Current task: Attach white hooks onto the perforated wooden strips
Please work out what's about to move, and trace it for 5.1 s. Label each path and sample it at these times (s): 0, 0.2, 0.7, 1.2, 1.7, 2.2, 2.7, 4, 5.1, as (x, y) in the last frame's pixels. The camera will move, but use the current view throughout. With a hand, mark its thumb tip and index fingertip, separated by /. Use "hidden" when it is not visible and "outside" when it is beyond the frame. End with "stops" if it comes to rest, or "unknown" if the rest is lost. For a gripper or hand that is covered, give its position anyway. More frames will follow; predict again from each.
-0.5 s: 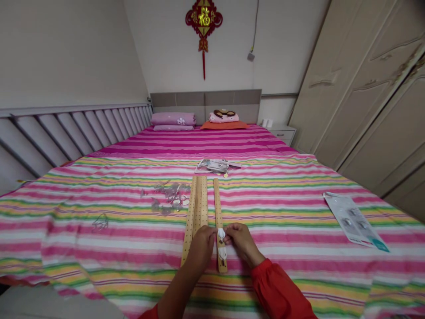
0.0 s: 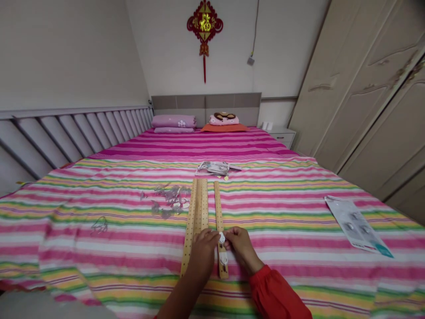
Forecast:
white adhesive hook: hidden hidden hidden (185, 206) (185, 206) (185, 205) (195, 207) (219, 226) (221, 220)
left hand: (213, 244)/(224, 235) (214, 245)/(225, 237) (214, 244)/(225, 235) (217, 247)/(225, 237) (183, 210)/(187, 205) (184, 207)/(186, 205) (193, 209)/(194, 208) (221, 219)/(217, 230) (218, 219)/(219, 216)
right hand: (223, 231)/(227, 235) (222, 230)/(226, 235) (221, 229)/(226, 235) (220, 231)/(227, 237) (222, 226)/(228, 239) (224, 225)/(228, 239) (226, 224)/(228, 235) (222, 225)/(220, 223) (222, 217)/(225, 220)

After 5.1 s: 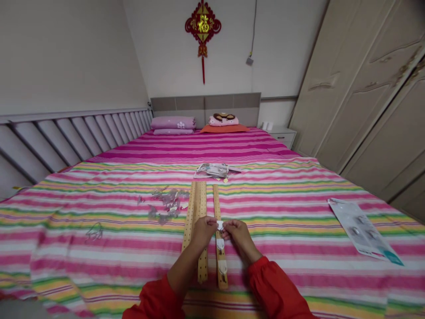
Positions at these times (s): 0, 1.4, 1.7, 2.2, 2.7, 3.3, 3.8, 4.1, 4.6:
white adhesive hook: hidden hidden (184, 205) (185, 205) (186, 205) (200, 212) (218, 229) (216, 225) (220, 221)
left hand: (217, 224)/(218, 221) (214, 235)/(221, 225) (215, 237)/(223, 226) (190, 211)/(196, 209) (183, 208)/(185, 208) (197, 213)/(198, 212) (219, 223)/(218, 228) (218, 221)/(214, 226) (219, 218)/(218, 218)
right hand: (221, 223)/(224, 226) (220, 222)/(224, 228) (220, 223)/(224, 229) (221, 219)/(225, 231) (222, 217)/(225, 230) (224, 219)/(226, 227) (222, 220)/(219, 217) (218, 227)/(216, 226) (222, 218)/(222, 220)

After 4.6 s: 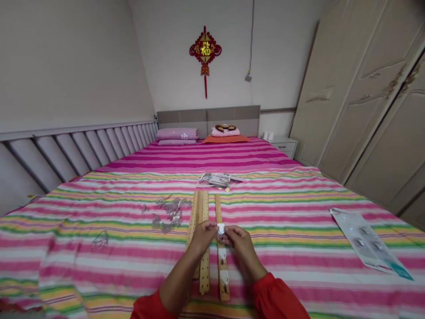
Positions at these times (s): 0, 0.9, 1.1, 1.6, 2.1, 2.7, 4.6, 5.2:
white adhesive hook: hidden hidden hidden hidden hidden hidden (178, 203) (216, 214)
left hand: (221, 226)/(220, 227) (216, 221)/(217, 220) (215, 221)/(217, 221) (215, 222)/(218, 223) (220, 229)/(222, 222) (216, 232)/(220, 220) (177, 203)/(177, 202) (213, 217)/(216, 213)
right hand: (224, 227)/(223, 229) (221, 219)/(225, 223) (221, 219)/(225, 222) (220, 219)/(225, 222) (220, 218)/(225, 224) (220, 220)/(225, 226) (223, 217)/(226, 225) (225, 207)/(222, 214)

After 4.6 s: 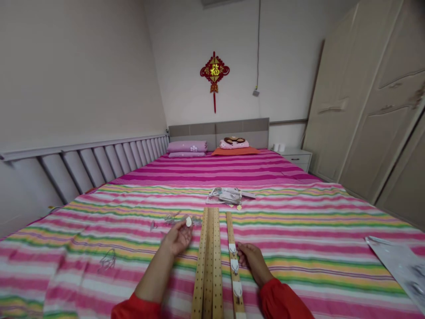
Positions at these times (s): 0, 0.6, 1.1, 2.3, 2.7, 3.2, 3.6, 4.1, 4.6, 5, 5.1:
white adhesive hook: (189, 222) (231, 240) (237, 249) (232, 233) stops
left hand: (187, 222)/(187, 221) (228, 243)/(230, 239) (233, 256)/(237, 238) (230, 232)/(230, 232) (228, 234)/(229, 232) (228, 234)/(229, 233) (230, 235)/(232, 232) (228, 240)/(234, 239) (230, 238)/(235, 238) (185, 236)/(189, 236) (184, 235)/(187, 240)
right hand: (236, 241)/(240, 251) (240, 231)/(237, 239) (235, 245)/(239, 249) (233, 229)/(236, 231) (232, 229)/(236, 231) (232, 230)/(235, 232) (232, 230)/(236, 231) (231, 232)/(236, 234) (230, 233)/(235, 237) (232, 228)/(237, 238) (232, 228)/(237, 238)

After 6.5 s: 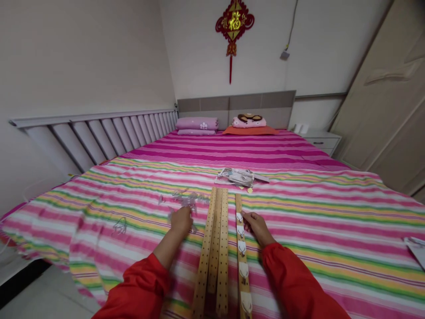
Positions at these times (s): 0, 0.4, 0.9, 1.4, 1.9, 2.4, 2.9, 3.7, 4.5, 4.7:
white adhesive hook: hidden (185, 208) (205, 214) (267, 224) (281, 246) (278, 240) (275, 224) (262, 207) (246, 198) (246, 198)
left hand: (188, 218)/(190, 216) (187, 211)/(187, 211) (204, 209)/(202, 204) (237, 217)/(233, 206) (240, 218)/(236, 214) (241, 218)/(239, 217) (246, 222)/(242, 214) (246, 203)/(240, 208) (235, 202)/(236, 201) (235, 202)/(236, 202)
right hand: (241, 210)/(246, 220) (242, 210)/(246, 220) (244, 207)/(246, 215) (237, 216)/(236, 207) (237, 219)/(238, 219) (245, 222)/(245, 222) (246, 220)/(246, 219) (246, 207)/(248, 211) (240, 202)/(244, 206) (241, 203)/(244, 206)

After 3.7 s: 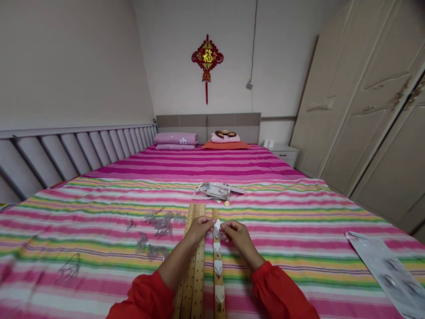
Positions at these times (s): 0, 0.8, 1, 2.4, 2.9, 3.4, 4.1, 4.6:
white adhesive hook: (217, 225) (215, 215) (215, 215) (213, 219) (215, 245) stops
perforated wooden strip: (218, 261) (218, 261) (218, 261) (218, 261) (219, 259) (223, 276) (224, 273) (222, 267)
left hand: (219, 219)/(216, 225) (213, 218)/(213, 218) (212, 219)/(213, 218) (216, 225)/(219, 223) (216, 227)/(219, 228) (210, 249)/(216, 244) (161, 252)/(163, 254) unknown

